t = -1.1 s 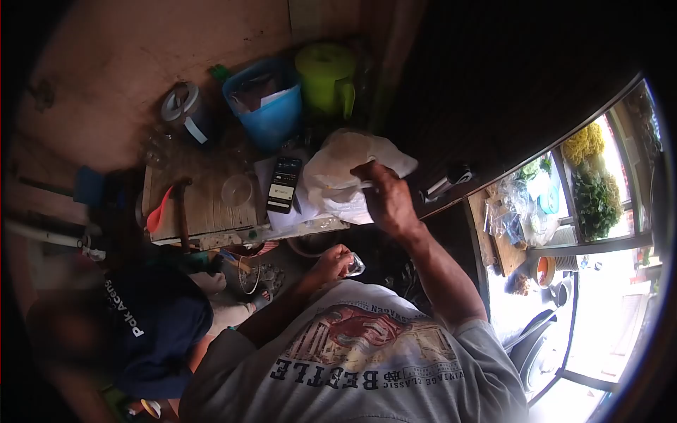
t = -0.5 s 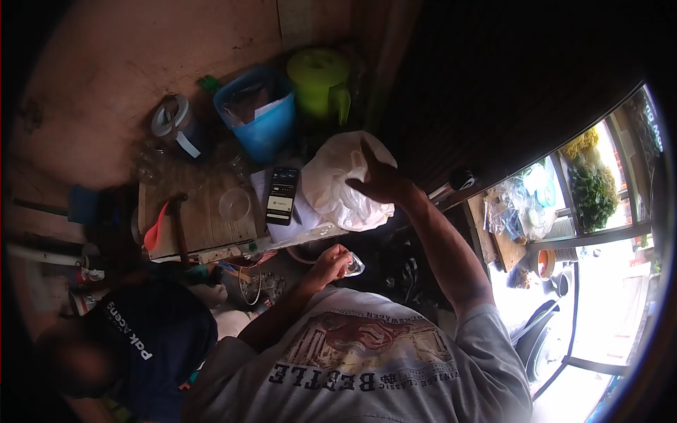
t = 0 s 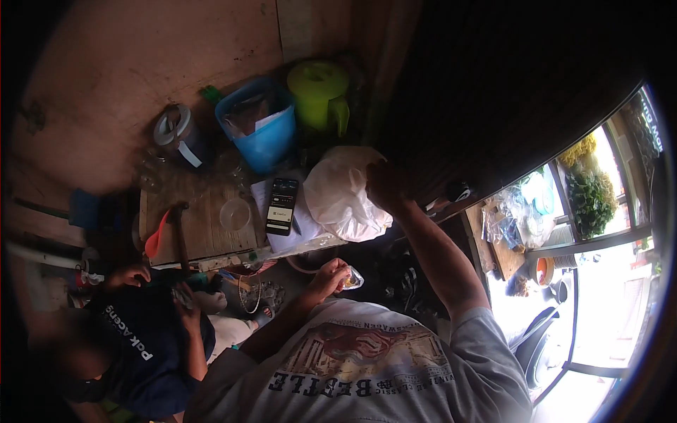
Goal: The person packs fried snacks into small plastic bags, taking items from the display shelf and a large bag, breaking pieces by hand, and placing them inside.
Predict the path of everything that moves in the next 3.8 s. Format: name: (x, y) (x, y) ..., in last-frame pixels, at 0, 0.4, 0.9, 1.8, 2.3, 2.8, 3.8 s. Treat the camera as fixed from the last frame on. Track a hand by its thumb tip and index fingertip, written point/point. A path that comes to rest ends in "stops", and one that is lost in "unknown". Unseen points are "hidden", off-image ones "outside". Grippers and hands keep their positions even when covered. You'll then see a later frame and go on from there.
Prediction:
large white plastic bag of fried snacks: (347, 194) (346, 195) (350, 194) (354, 200) (355, 201) (358, 204) (358, 207)
right hand: (371, 185)/(371, 172) (354, 216)/(357, 195) (361, 176)/(355, 146) (345, 204)/(348, 192) (346, 200)/(353, 189) (355, 216)/(353, 192) (364, 192)/(364, 182)

